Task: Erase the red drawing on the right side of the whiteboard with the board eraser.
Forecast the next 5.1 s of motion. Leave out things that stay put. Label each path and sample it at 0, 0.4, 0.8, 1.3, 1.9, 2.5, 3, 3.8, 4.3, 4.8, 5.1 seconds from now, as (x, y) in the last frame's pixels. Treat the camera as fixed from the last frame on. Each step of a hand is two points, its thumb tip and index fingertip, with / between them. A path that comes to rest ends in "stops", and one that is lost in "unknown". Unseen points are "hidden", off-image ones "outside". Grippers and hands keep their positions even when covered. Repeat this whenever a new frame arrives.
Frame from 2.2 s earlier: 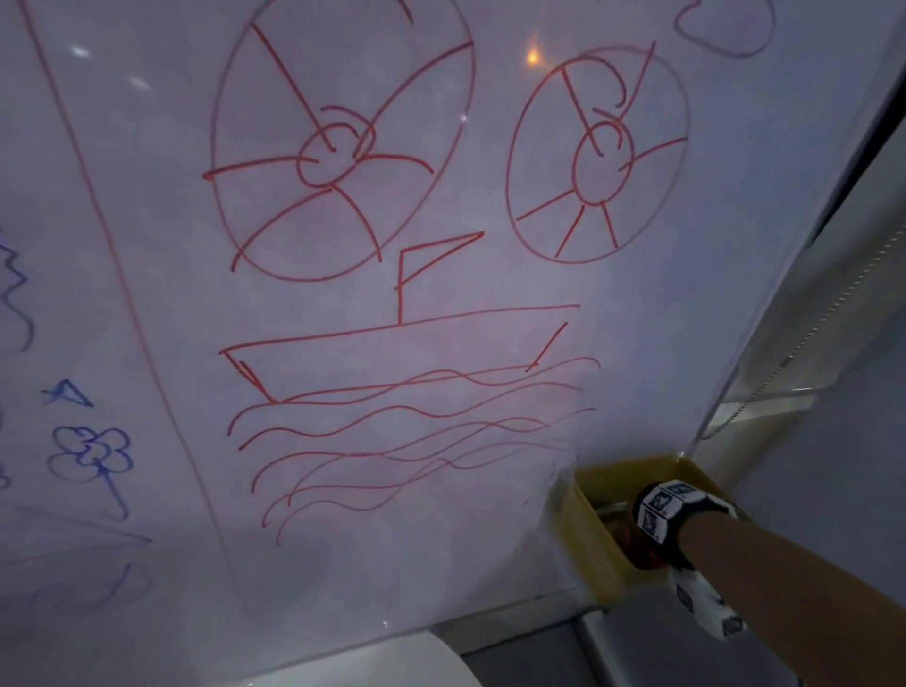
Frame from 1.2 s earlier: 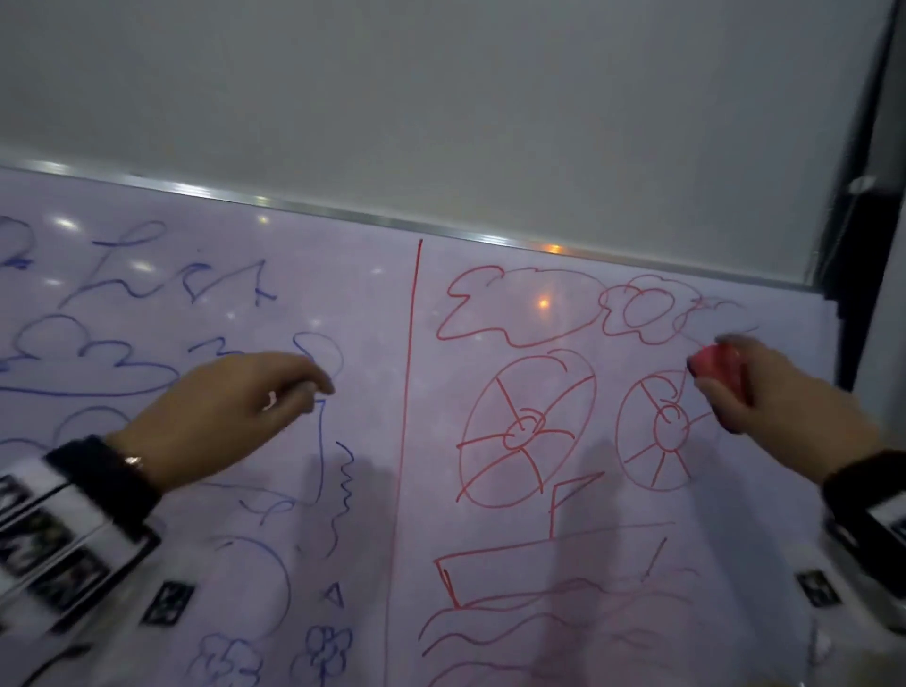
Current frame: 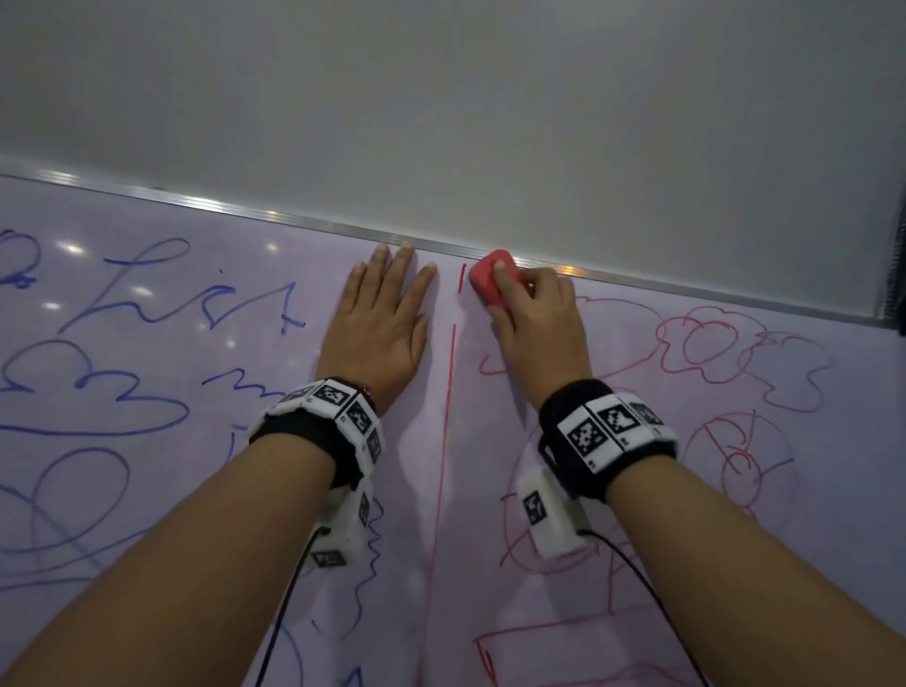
red board eraser: (493, 279) (476, 285) (494, 283) (493, 293) (556, 373) (515, 294) (470, 382) (589, 358) (514, 447) (517, 516) (532, 492)
left hand: (423, 312)/(422, 259) (423, 311)/(422, 258) (423, 310)/(422, 259) (423, 312)/(414, 259) (409, 312)/(410, 259) (409, 308)/(414, 263) (403, 309)/(414, 264) (424, 328)/(418, 278) (422, 329)/(419, 277) (418, 346)/(414, 291) (417, 348)/(416, 291)
right hand: (497, 314)/(504, 276) (473, 329)/(486, 280) (483, 312)/(501, 263) (490, 328)/(501, 287) (562, 396)/(558, 361) (519, 319)/(509, 286) (492, 400)/(470, 365) (580, 380)/(595, 355) (521, 467)/(522, 435) (528, 529)/(512, 510) (530, 515)/(537, 480)

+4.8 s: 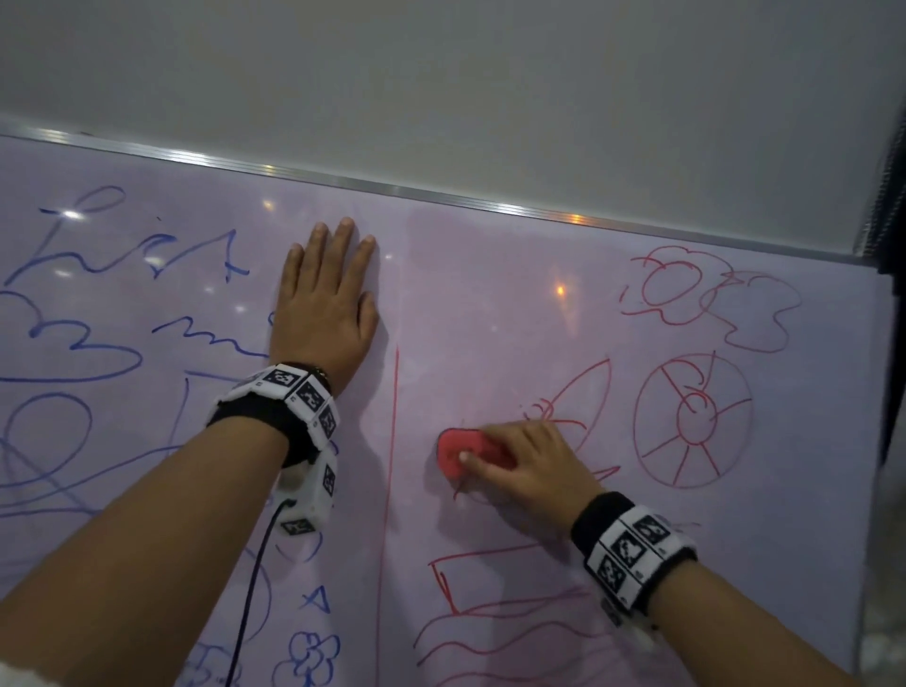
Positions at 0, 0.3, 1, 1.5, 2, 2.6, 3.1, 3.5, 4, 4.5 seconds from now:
red board eraser: (469, 453) (484, 431) (656, 366) (628, 369) (595, 381) (401, 452) (413, 376) (467, 481) (549, 477) (624, 431)
right hand: (479, 465)/(462, 448) (482, 452)/(489, 420) (636, 376)/(655, 367) (607, 378)/(624, 365) (570, 382)/(587, 363) (416, 454)/(380, 443) (417, 395)/(394, 365) (452, 505)/(458, 476) (524, 495)/(523, 467) (588, 440)/(605, 417)

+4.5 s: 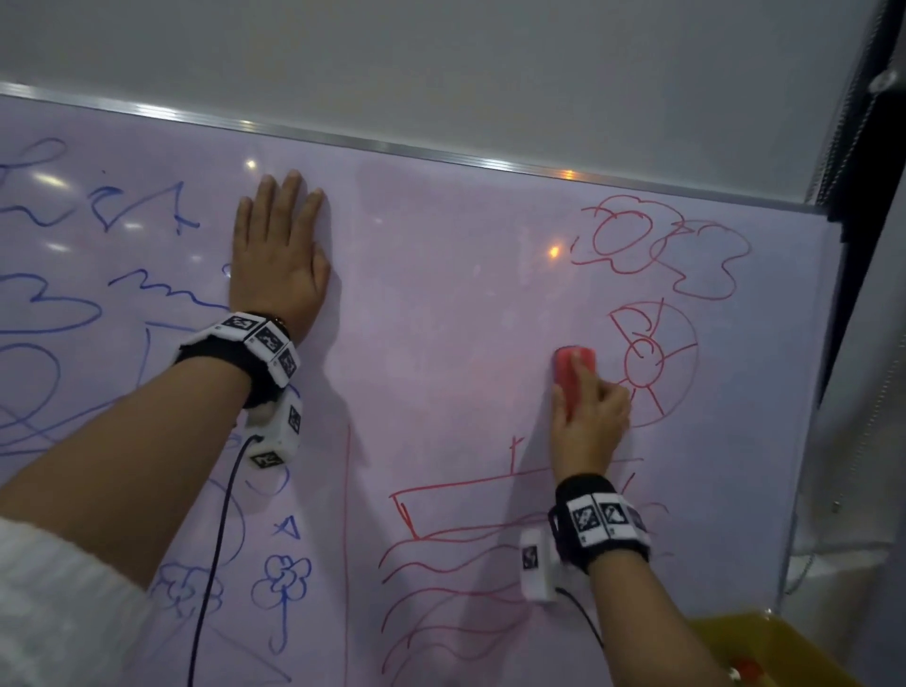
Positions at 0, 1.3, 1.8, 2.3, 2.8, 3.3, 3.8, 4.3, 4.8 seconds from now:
red board eraser: (573, 374) (389, 473) (546, 264) (587, 220) (632, 206) (712, 224) (760, 252) (720, 255) (711, 280)
left hand: (312, 243)/(311, 186) (313, 246)/(315, 189) (472, 264)/(470, 220) (477, 272)/(464, 225) stops
right hand: (540, 383)/(557, 362) (412, 483)/(373, 470) (539, 287)/(543, 246) (576, 247)/(588, 216) (622, 229)/(635, 191) (700, 235)/(724, 208) (746, 264)/(770, 251) (708, 273)/(729, 251) (697, 298)/(718, 274)

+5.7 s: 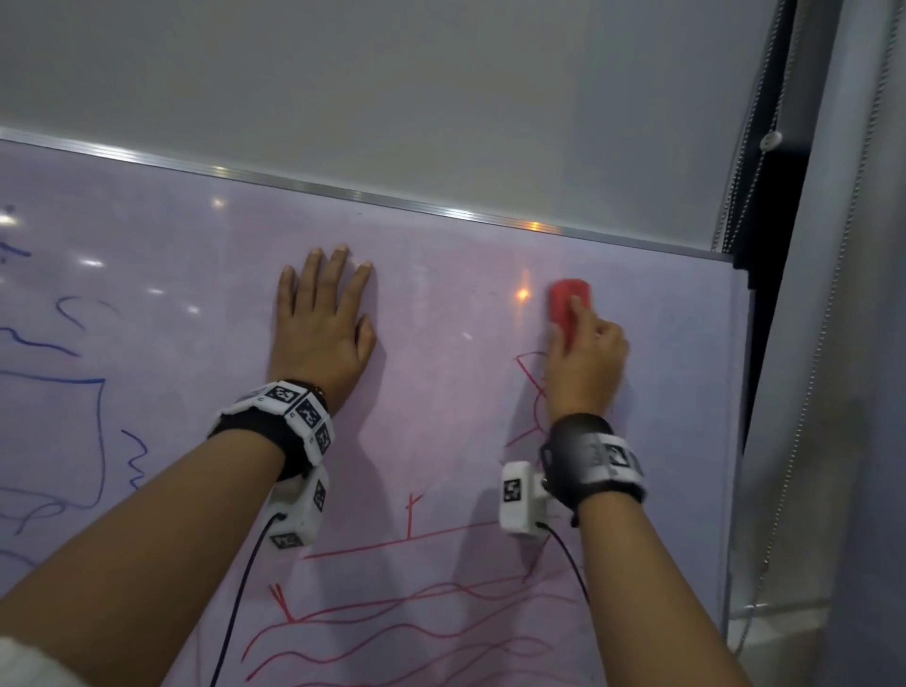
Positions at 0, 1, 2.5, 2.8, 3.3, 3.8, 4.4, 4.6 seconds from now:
red board eraser: (569, 306) (618, 403) (474, 451) (550, 483) (502, 485) (465, 477) (281, 626) (319, 555)
left hand: (365, 315)/(360, 264) (365, 316)/(361, 266) (364, 319)/(361, 262) (345, 351)/(355, 298) (294, 393)/(315, 343) stops
right hand: (554, 322)/(570, 302) (602, 407)/(617, 402) (471, 463)/(482, 453) (532, 499)/(548, 483) (486, 502)/(501, 490) (452, 497)/(460, 474) (313, 630)/(273, 621) (331, 584)/(313, 551)

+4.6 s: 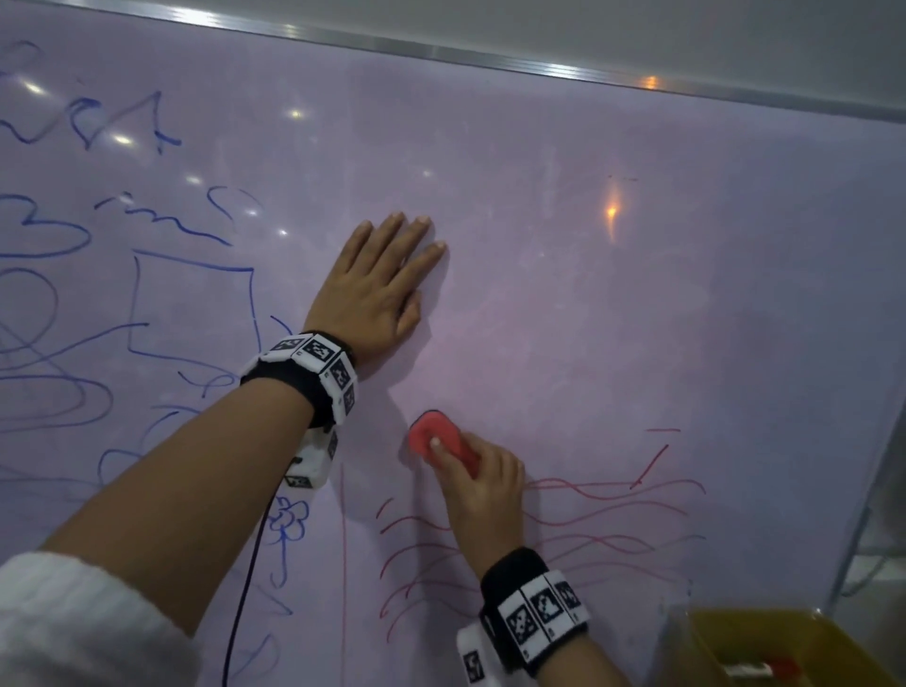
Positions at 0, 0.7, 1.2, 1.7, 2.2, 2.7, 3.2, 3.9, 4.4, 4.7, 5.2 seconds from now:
red board eraser: (440, 441) (640, 453) (712, 471) (685, 483) (584, 493) (596, 498) (578, 500) (445, 512) (387, 572) (408, 486) (434, 548)
right hand: (449, 466)/(437, 436) (625, 474)/(643, 450) (681, 477)/(714, 470) (659, 492)/(694, 486) (570, 511)/(588, 495) (586, 515)/(605, 500) (562, 514)/(583, 500) (460, 522)/(463, 507) (413, 571)/(388, 574) (432, 506)/(402, 484) (458, 571)/(431, 540)

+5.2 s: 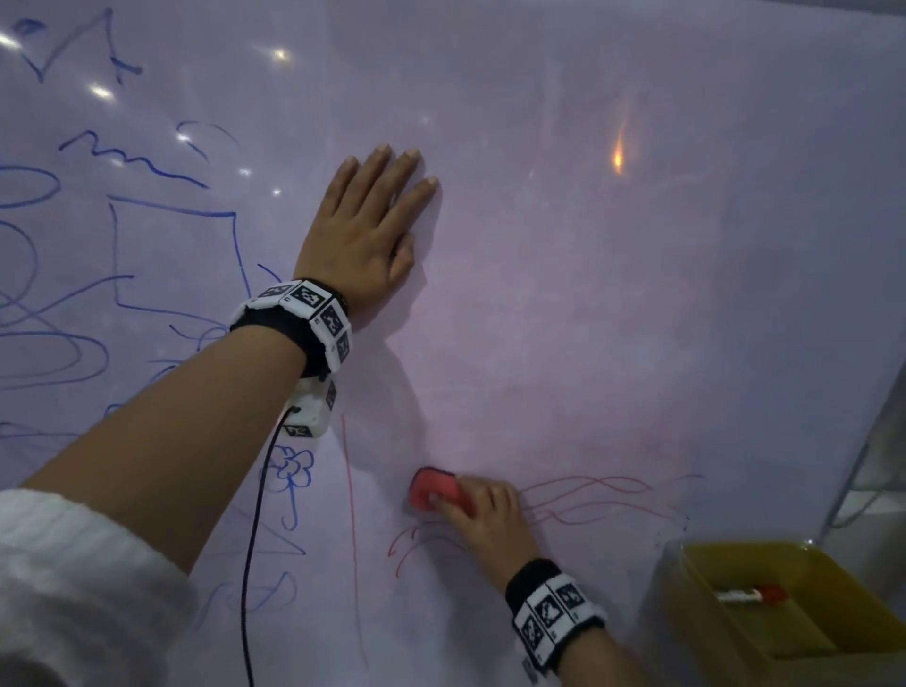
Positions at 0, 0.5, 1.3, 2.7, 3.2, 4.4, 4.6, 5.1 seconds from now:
red board eraser: (437, 492) (575, 472) (564, 507) (432, 534) (387, 500) (666, 507) (624, 525) (680, 509)
right hand: (461, 512)/(435, 485) (573, 483)/(584, 473) (548, 517)/(572, 520) (463, 541)/(440, 546) (415, 521)/(382, 508) (636, 503)/(658, 511) (608, 522)/(638, 530) (667, 497)/(695, 513)

